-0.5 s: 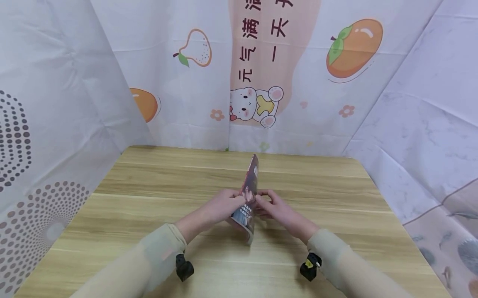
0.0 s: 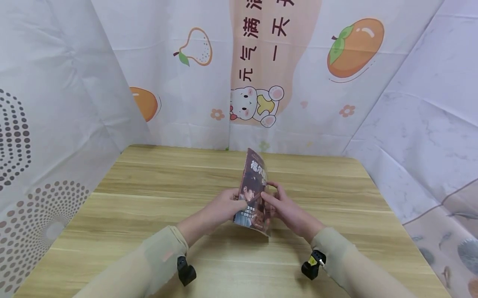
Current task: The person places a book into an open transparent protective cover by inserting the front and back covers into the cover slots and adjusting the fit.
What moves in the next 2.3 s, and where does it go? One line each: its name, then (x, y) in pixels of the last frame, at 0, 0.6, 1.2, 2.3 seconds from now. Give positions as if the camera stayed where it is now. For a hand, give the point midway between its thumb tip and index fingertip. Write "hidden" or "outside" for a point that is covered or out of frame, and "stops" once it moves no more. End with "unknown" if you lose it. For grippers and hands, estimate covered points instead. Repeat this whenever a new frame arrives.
book in a transparent cover: (254, 194) (254, 196) (250, 205) (250, 212)
left hand: (254, 204) (244, 209) (235, 223) (237, 221)
right hand: (269, 188) (274, 190) (270, 196) (268, 206)

